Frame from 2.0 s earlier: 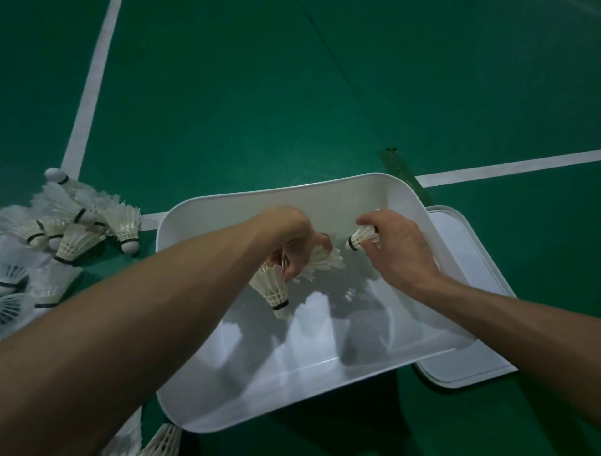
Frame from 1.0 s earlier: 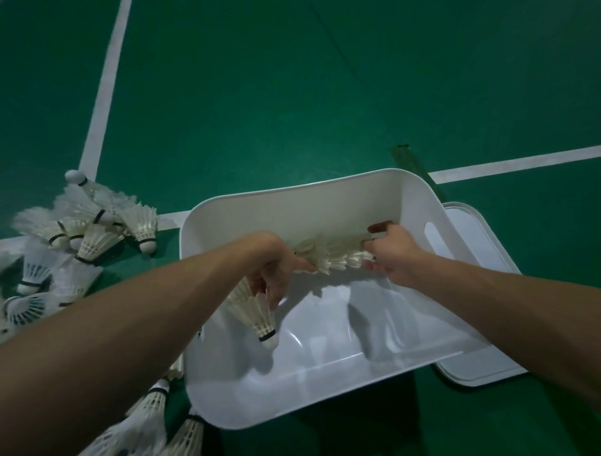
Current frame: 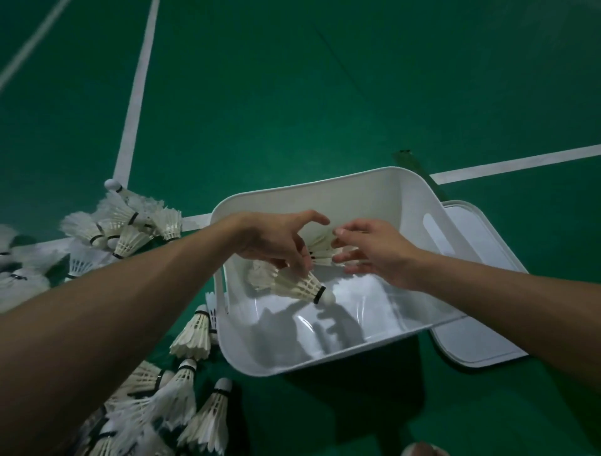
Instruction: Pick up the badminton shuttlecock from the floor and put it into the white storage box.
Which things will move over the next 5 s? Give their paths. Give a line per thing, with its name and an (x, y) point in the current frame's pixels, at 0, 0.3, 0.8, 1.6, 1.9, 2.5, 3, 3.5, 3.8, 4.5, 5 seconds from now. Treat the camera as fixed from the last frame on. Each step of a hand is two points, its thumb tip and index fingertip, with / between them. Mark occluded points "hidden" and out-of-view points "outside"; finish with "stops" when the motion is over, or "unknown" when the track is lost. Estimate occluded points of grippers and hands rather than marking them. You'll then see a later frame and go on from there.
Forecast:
cream feather shuttlecock: (304, 287) (319, 302) (317, 289) (292, 301) (276, 299) (270, 304) (273, 303) (273, 303) (273, 303) (267, 308) (264, 306)
cream feather shuttlecock: (269, 276) (290, 290) (292, 263) (295, 226) (295, 223) (295, 232) (295, 249) (327, 272) (316, 277) (297, 294) (292, 293)
left hand: (302, 273)/(329, 223) (308, 290)/(348, 234) (304, 285)/(343, 240) (286, 232)/(296, 209) (284, 228)/(294, 209) (288, 232)/(298, 210) (289, 233)/(303, 209) (296, 255)/(303, 241) (272, 278)/(288, 274) (284, 305)/(292, 279) (277, 304)/(278, 294)
right hand: (334, 235)/(332, 235) (324, 269)/(310, 253) (336, 266)/(331, 247) (300, 303)/(297, 285) (287, 303)/(292, 288) (284, 312)/(280, 280) (307, 274)/(329, 257) (329, 276)/(327, 240) (322, 277)/(323, 275) (295, 295)/(305, 291) (299, 297)/(300, 292)

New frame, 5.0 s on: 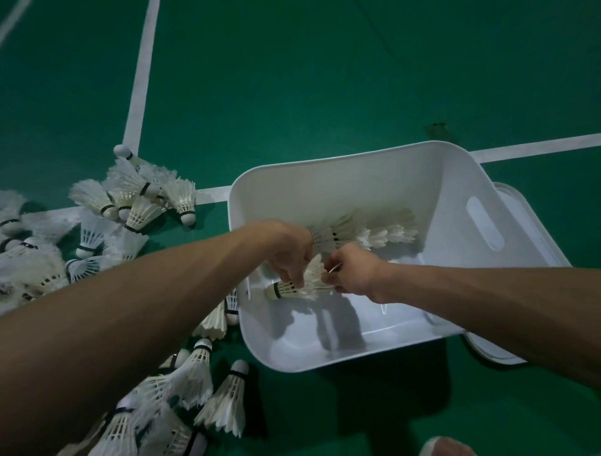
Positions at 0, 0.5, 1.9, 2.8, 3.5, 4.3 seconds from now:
white plastic shuttlecock: (232, 306) (232, 306) (232, 306) (217, 287) (166, 253) (288, 200)
cream feather shuttlecock: (212, 322) (212, 322) (212, 322) (185, 281) (148, 229) (196, 117)
frayed white feather shuttlecock: hidden hidden (154, 309) (162, 317) (131, 288) (196, 196)
left hand: (299, 287)/(299, 276) (312, 249)/(315, 227) (159, 305)/(175, 266) (171, 309)/(181, 290) (150, 271)/(142, 244) (213, 179)/(182, 151)
right hand: (321, 280)/(322, 274) (336, 259)/(346, 249) (202, 308)/(200, 274) (219, 283)/(217, 269) (184, 235)/(168, 223) (289, 174)/(291, 155)

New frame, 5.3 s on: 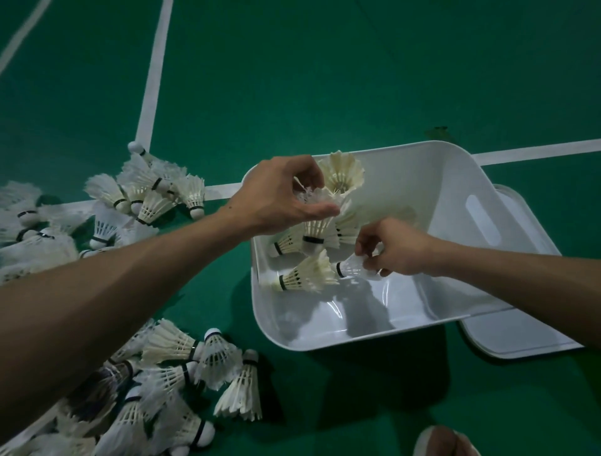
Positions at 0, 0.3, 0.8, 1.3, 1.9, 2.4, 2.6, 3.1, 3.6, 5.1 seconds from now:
white plastic shuttlecock: (354, 268) (342, 269) (343, 265) (340, 273) stops
cream feather shuttlecock: (341, 175) (336, 178) (341, 193) (369, 233) (399, 251) (370, 264) (359, 271) (356, 267) hidden hidden
frayed white feather shuttlecock: (318, 218) (312, 221) (312, 231) (324, 262) (303, 267) (298, 267) (298, 266) (314, 249) (365, 252) (361, 266)
left hand: (343, 208)/(325, 187) (339, 211)/(321, 190) (341, 222)/(325, 200) (355, 254)/(343, 233) (335, 265)/(338, 239) (329, 262)/(331, 241) (330, 262)/(334, 236) (332, 259)/(342, 223) (374, 276)/(378, 212) (323, 273)/(350, 250)
right hand: (367, 263)/(359, 257) (351, 268)/(349, 254) (353, 277)/(355, 256) (368, 266)/(360, 196) (391, 266)/(385, 228) (368, 273)/(376, 250) (358, 278)/(363, 258) (361, 280)/(361, 254) (373, 267)/(368, 217) (369, 262)/(371, 262)

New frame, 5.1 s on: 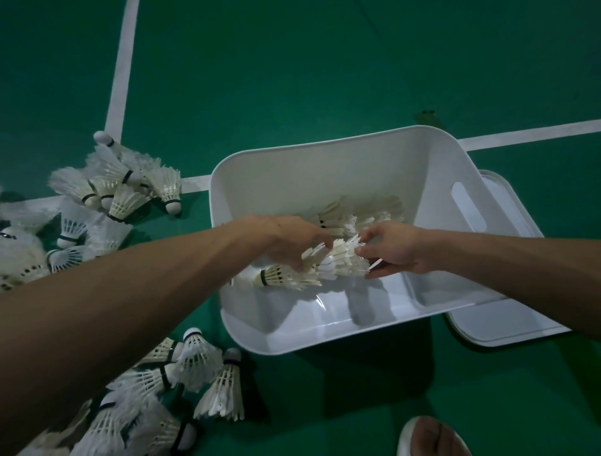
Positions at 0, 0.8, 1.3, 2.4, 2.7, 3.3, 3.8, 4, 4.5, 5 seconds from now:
frayed white feather shuttlecock: (197, 359) (197, 359) (197, 359) (149, 301) (132, 242) (150, 192) (314, 151) (380, 181) (412, 234) (369, 252)
white feather shuttlecock: hidden hidden hidden (109, 289) (94, 261) (114, 232) (234, 164) (302, 198) (339, 231) (325, 222)
white feather shuttlecock: hidden hidden hidden (67, 344) (80, 305) (95, 277) (220, 219) (286, 244) (320, 267) (312, 259)
white feather shuttlecock: hidden hidden hidden hidden (46, 302) (60, 265) (181, 201) (255, 221) (295, 248) (287, 243)
left hand: (306, 267)/(334, 242) (204, 227)/(192, 203) (118, 296)/(115, 259) (94, 290)/(120, 250) (87, 258)/(102, 212) (109, 220)/(122, 147) (217, 153)/(241, 60) (293, 182)/(328, 115) (333, 218)/(366, 178) (319, 212)/(344, 177)
right hand: (353, 254)/(356, 254) (258, 217)/(267, 186) (108, 327)/(119, 289) (158, 282)/(113, 277) (152, 219)/(108, 226) (120, 216)/(152, 168) (306, 161)/(315, 82) (378, 191)/(370, 143) (415, 245)/(411, 215) (372, 264)/(371, 237)

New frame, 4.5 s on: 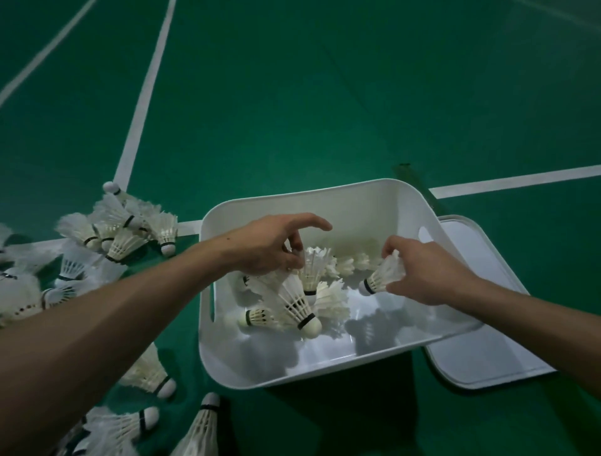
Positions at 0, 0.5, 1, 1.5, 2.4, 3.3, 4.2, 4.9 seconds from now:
frayed white feather shuttlecock: (384, 274) (347, 291) (339, 293) (345, 289) (343, 290) (335, 296) stops
white feather shuttlecock: (313, 271) (301, 263) (295, 258) (306, 256) (303, 255) (291, 236) (308, 264) (303, 265)
white feather shuttlecock: (295, 305) (288, 296) (285, 292) (298, 289) (298, 285) (343, 279) (380, 272) (369, 276)
white feather shuttlecock: (272, 287) (266, 282) (262, 280) (272, 278) (273, 275) (284, 265) (291, 292) (286, 292)
left hand: (307, 259)/(335, 223) (296, 254)/(318, 222) (291, 250)/(309, 220) (301, 248)/(316, 217) (298, 246)/(308, 217) (284, 235)/(290, 207) (304, 258)/(312, 235) (299, 260)/(307, 236)
right hand: (386, 284)/(381, 256) (349, 303)/(348, 277) (351, 303)/(347, 283) (357, 296)/(353, 271) (356, 291)/(359, 268) (347, 295)/(335, 241) (378, 271)/(376, 253) (377, 271)/(369, 257)

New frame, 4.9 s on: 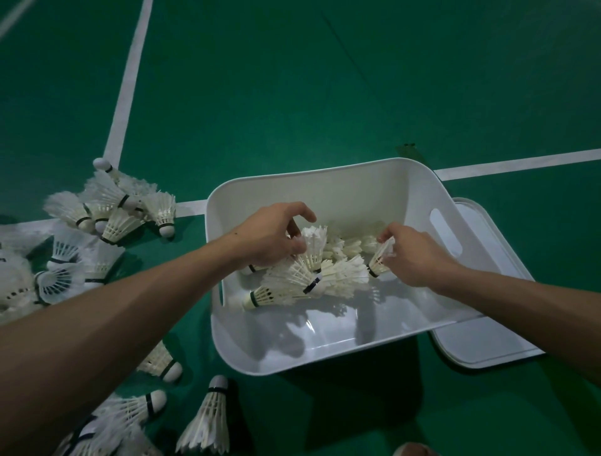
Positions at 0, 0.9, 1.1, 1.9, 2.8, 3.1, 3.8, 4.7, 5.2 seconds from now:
white feather shuttlecock: (314, 247) (316, 241) (317, 239) (337, 244) (398, 255) (397, 251) (391, 253) (379, 265) (373, 284)
white feather shuttlecock: (380, 259) (374, 275) (372, 275) (366, 270) (366, 270) (366, 270) (366, 270) (366, 270) hidden
white feather shuttlecock: (297, 275) (300, 268) (302, 266) (315, 270) (314, 304) (317, 304) (311, 301) (294, 310) (312, 287)
left hand: (311, 241)/(318, 216) (310, 235)/(318, 210) (312, 234)/(320, 208) (332, 240)/(341, 210) (337, 289)/(381, 248) (339, 290)/(384, 258) (331, 286)/(378, 250) (309, 291)/(331, 271) (321, 273)/(321, 246)
right hand: (387, 253)/(379, 239) (384, 265)/(371, 254) (381, 270)/(375, 256) (369, 253)/(374, 236) (392, 249)/(385, 225) (397, 246)/(387, 230) (391, 234)/(394, 237) (385, 255)/(382, 259) (329, 278)/(325, 241)

